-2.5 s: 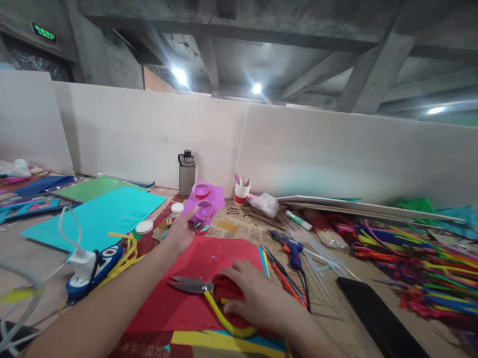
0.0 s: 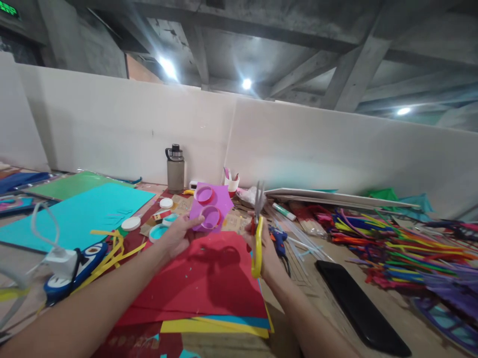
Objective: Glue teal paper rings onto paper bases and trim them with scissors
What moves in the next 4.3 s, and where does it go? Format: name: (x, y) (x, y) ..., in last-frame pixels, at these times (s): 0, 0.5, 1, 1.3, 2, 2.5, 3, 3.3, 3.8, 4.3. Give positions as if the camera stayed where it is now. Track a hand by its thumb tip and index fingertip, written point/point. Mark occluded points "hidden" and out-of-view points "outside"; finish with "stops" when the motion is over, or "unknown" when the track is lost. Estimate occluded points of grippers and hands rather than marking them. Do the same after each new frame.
purple paper with glued rings: (211, 206) (202, 197) (208, 201) stops
left hand: (205, 218)/(207, 212) (197, 209)/(197, 204) (201, 213)/(201, 208) (203, 216)/(201, 207) (199, 211)/(199, 206) stops

